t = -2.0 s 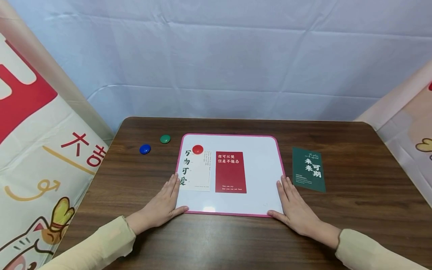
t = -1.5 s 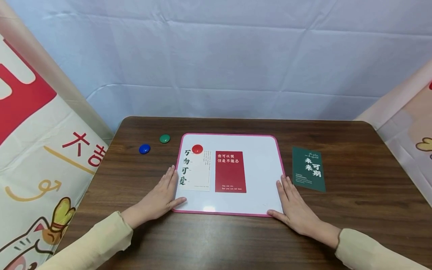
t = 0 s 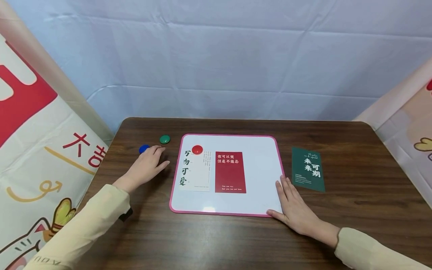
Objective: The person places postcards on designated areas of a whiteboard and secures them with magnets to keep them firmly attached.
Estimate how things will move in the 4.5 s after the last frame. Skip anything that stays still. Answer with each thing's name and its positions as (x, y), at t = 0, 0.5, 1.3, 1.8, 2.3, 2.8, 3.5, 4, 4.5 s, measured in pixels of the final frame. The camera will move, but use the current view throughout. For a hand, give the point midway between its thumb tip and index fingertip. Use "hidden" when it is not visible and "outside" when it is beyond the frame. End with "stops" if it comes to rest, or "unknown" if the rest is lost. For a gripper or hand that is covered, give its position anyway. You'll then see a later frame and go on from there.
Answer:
left hand: (172, 155) (165, 149) (158, 147) (155, 146) (155, 146) (155, 146) (158, 144) (164, 141) (169, 139)

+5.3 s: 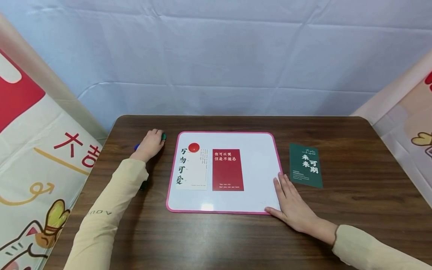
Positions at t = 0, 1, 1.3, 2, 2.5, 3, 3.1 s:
green round magnet: (163, 137) (164, 137) (166, 136) (171, 134) (175, 132) (183, 131) (184, 131)
left hand: (168, 136) (170, 137) (172, 136) (177, 134) (181, 133) (189, 133) (190, 133)

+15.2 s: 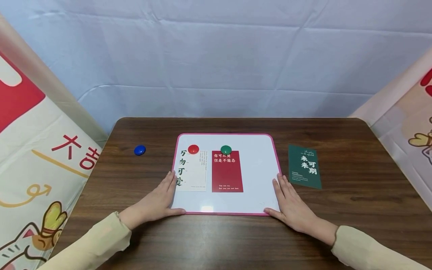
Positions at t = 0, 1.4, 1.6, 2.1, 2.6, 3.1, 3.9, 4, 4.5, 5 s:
right hand: (274, 194) (287, 173) (293, 168) (303, 163) (309, 164) (314, 165) (317, 168) (317, 168) (315, 168) (313, 166)

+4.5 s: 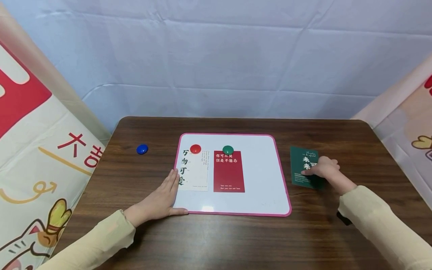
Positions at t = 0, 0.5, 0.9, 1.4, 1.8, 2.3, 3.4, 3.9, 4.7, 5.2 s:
dark green postcard: (306, 168) (305, 167) (306, 167) (307, 168) (308, 169) (307, 168) (305, 163) (301, 161) (293, 161) (287, 162)
right hand: (317, 170) (315, 167) (315, 167) (317, 168) (320, 172) (323, 167) (320, 159) (318, 155) (309, 155) (304, 157)

